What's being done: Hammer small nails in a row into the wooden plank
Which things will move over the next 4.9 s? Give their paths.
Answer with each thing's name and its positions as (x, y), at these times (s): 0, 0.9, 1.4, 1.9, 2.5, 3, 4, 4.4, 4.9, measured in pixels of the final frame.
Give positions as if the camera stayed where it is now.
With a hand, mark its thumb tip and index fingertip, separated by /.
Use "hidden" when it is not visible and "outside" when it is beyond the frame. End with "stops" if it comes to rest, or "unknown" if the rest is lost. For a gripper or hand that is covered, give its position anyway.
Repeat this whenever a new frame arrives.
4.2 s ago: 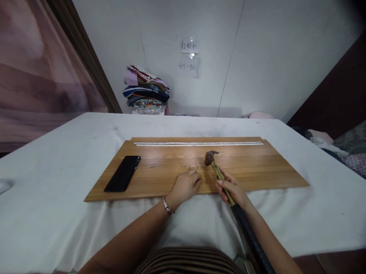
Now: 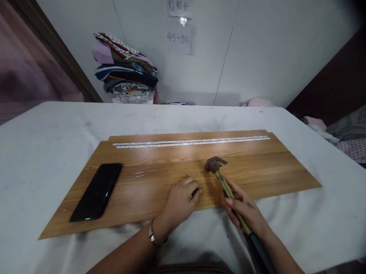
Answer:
claw hammer with yellow and black handle: (248, 231) (247, 233) (247, 231) (247, 230) (245, 226) stops
left hand: (200, 189)/(202, 194) (200, 189)/(202, 194) (199, 188)/(202, 190) (203, 193)/(204, 179) (208, 200)/(206, 180) (212, 206)/(208, 183) (208, 204)/(207, 197) stops

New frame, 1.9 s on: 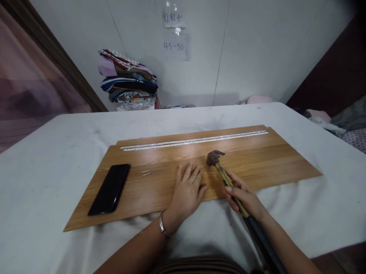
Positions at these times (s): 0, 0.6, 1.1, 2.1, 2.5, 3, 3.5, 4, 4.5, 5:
left hand: (205, 186)/(205, 173) (210, 192)/(207, 174) (214, 197)/(209, 177) (210, 196)/(209, 190) stops

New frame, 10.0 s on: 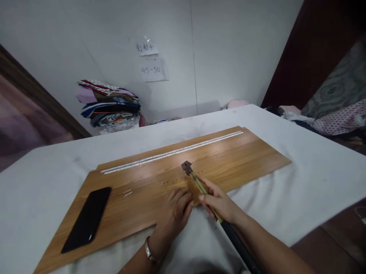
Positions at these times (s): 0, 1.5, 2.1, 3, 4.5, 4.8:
left hand: (191, 203)/(194, 197) (193, 204)/(189, 211) stops
right hand: (199, 198)/(193, 176) (201, 193)/(199, 175) (202, 194)/(202, 175) (200, 193)/(199, 174) stops

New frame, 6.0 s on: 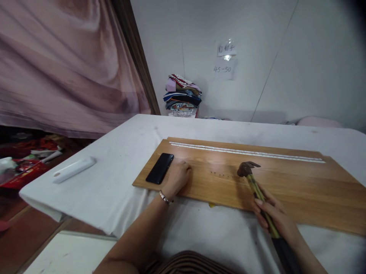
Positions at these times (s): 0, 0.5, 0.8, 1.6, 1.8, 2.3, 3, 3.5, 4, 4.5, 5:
left hand: (189, 168)/(191, 170) (189, 168)/(189, 170) (188, 168)/(189, 170) (188, 167)/(189, 169) (189, 166)/(190, 166) (209, 173)/(208, 176) (224, 189)/(227, 194) (227, 190)/(227, 195) (222, 190)/(222, 192) stops

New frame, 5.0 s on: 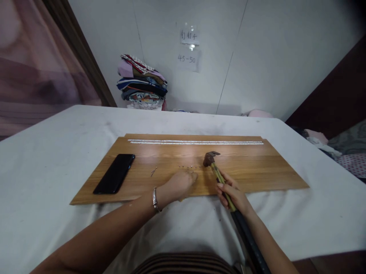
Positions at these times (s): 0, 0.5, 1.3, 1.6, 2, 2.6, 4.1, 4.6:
small metal nail: hidden (199, 183) (209, 164) (210, 164) (210, 164) (209, 168) stops
left hand: (191, 184)/(192, 186) (197, 184)/(198, 187) (206, 165)/(209, 168) (209, 164)/(210, 167) (208, 165)/(210, 168) (202, 173)/(203, 175) (194, 181)/(193, 185) (194, 181)/(193, 185)
right hand: (217, 183)/(214, 168) (217, 184)/(213, 168) (224, 180)/(220, 165) (225, 179)/(221, 163) (225, 179)/(221, 164) (223, 181)/(219, 166) (221, 182)/(217, 167) (220, 183)/(216, 167)

